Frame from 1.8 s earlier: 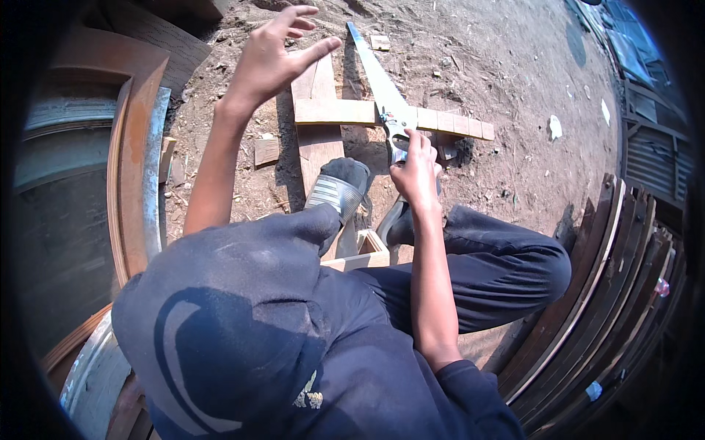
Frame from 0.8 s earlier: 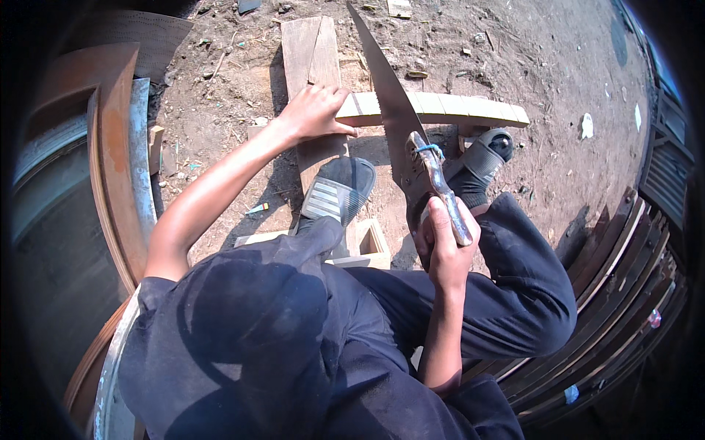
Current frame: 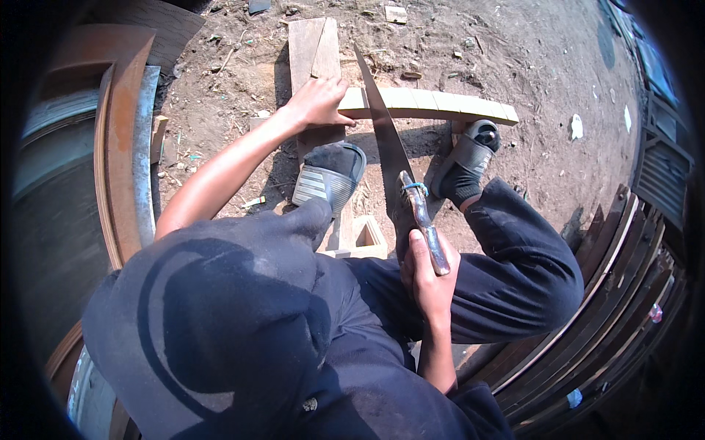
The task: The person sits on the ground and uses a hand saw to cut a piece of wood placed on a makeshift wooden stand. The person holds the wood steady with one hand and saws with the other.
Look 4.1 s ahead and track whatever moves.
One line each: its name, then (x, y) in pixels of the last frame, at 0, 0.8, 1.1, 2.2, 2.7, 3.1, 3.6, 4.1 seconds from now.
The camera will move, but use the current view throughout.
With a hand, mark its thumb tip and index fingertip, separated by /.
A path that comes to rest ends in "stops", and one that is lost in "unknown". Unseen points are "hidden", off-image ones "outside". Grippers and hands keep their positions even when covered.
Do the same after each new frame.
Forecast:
hand saw: (394, 161) (390, 149) (393, 144) (389, 141) (394, 150) (389, 153) (387, 136) (391, 164)
right hand: (412, 235)/(413, 253) (403, 223)/(404, 236) (400, 215)/(399, 225) (398, 212)/(396, 224) (414, 229)/(416, 246) (406, 233)/(407, 245) (399, 204)/(399, 218) (402, 236)/(400, 244)

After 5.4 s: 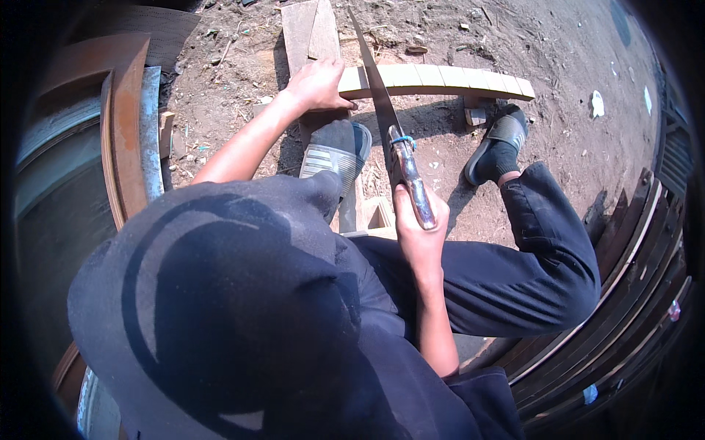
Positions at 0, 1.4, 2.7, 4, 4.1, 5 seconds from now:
hand saw: (388, 119) (394, 134) (377, 98) (390, 119) (389, 121) (376, 96)
right hand: (401, 192)/(403, 205) (411, 210)/(410, 223) (386, 163)/(386, 179) (403, 192)/(400, 204) (402, 194)/(401, 207) (389, 161)/(393, 176)

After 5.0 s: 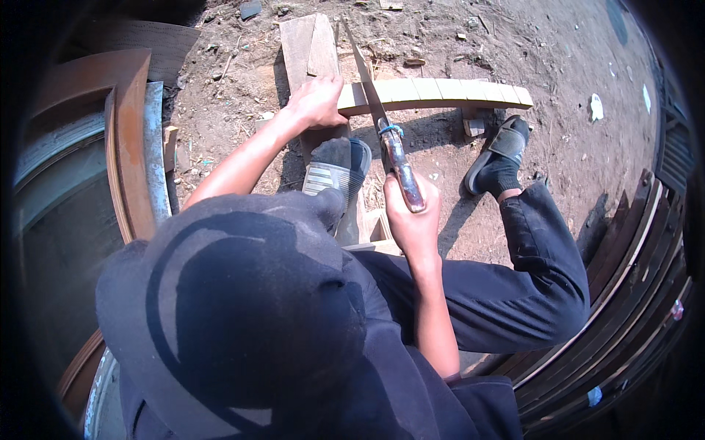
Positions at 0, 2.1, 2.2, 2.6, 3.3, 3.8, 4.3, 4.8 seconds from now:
hand saw: (379, 117) (391, 154) (389, 140) (388, 130) (392, 145) (382, 125) (391, 148) (387, 143)
right hand: (391, 181)/(395, 195) (402, 223)/(403, 232) (401, 217)/(402, 226) (400, 198)/(399, 211) (401, 214)/(400, 224) (393, 196)/(393, 207) (398, 217)/(396, 228) (396, 215)/(396, 225)

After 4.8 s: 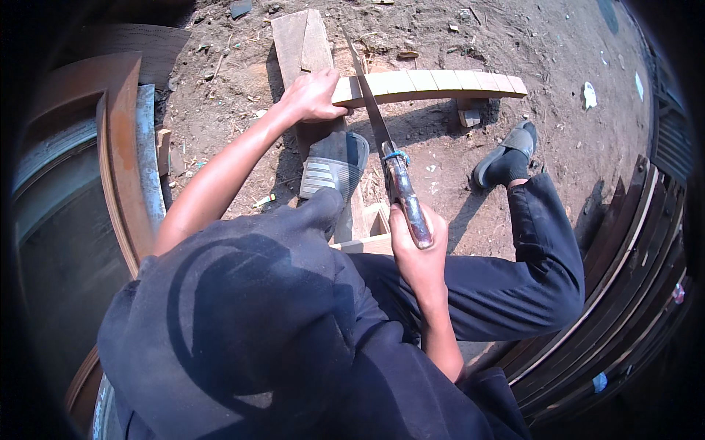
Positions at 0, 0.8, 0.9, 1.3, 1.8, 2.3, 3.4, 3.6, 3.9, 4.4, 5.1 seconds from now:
hand saw: (381, 134) (379, 119) (370, 100) (373, 96) (383, 109) (379, 126) (379, 131) (374, 99) (370, 116) (372, 100) (371, 114)
right hand: (394, 205)/(395, 216) (394, 184)/(393, 195) (388, 169)/(388, 182) (386, 164)/(388, 177) (392, 177)/(393, 190) (394, 188)/(392, 200) (394, 194)/(396, 208) (395, 167)/(397, 183) (392, 179)/(396, 196) (382, 165)/(387, 181) (385, 186)/(387, 198)

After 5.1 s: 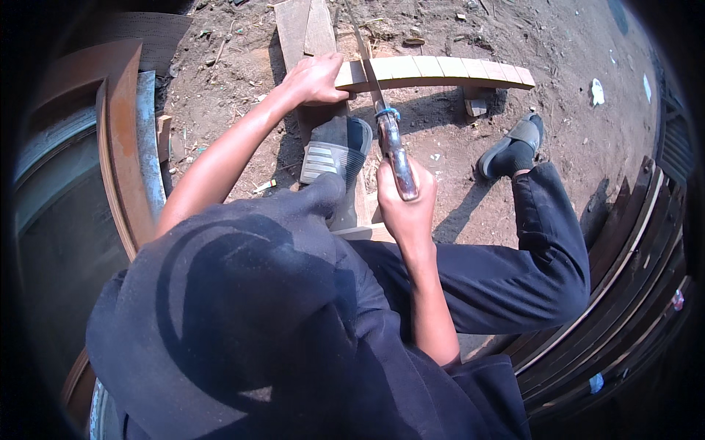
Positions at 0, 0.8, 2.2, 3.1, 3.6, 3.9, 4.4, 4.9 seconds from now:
hand saw: (378, 97) (376, 86) (391, 113) (389, 99) (382, 84) (380, 73) (379, 61) (377, 52)
wooden strip with marked lines: (422, 71) (422, 71) (424, 77) (426, 76) (419, 73) (417, 63) (423, 60) (425, 54)
left hand: (345, 92)/(334, 66) (344, 91)/(335, 65) (353, 96)/(346, 68) (355, 94)/(350, 66) (350, 91)/(346, 64) (350, 76)/(343, 47) (345, 68)/(338, 37) (340, 66)/(338, 35)
right hand: (390, 171)/(391, 184) (390, 161)/(391, 174) (396, 181)/(394, 187) (394, 164)/(392, 168) (393, 149)/(392, 157) (389, 135)/(387, 145) (377, 121)/(375, 130) (376, 109)/(375, 118)

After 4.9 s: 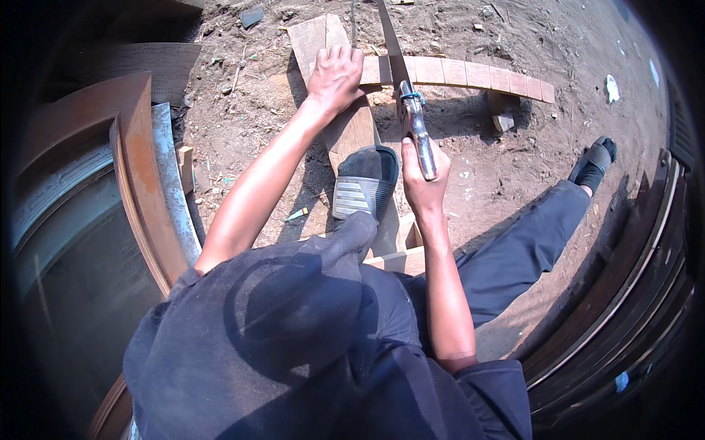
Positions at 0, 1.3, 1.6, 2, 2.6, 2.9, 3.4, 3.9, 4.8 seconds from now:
hand saw: (401, 79) (401, 44) (402, 82) (401, 97) (405, 102) (395, 54) (398, 69) (405, 64) (399, 45)
wooden strip with marked lines: (445, 71) (432, 35) (428, 34) stops
left hand: (360, 90)/(354, 58) (355, 29)/(343, 34) (353, 27)/(343, 33) (351, 26)/(342, 33) (350, 29)/(341, 35) (352, 25)/(342, 32) (357, 22)/(345, 31) stops
right hand: (406, 140)/(405, 149) (417, 103)/(417, 119) (416, 148)/(415, 156) (419, 171)/(417, 173) (422, 180)/(420, 180) (412, 126)/(412, 135) (416, 143)/(415, 151) (422, 139)/(422, 148) (420, 109)/(420, 124)

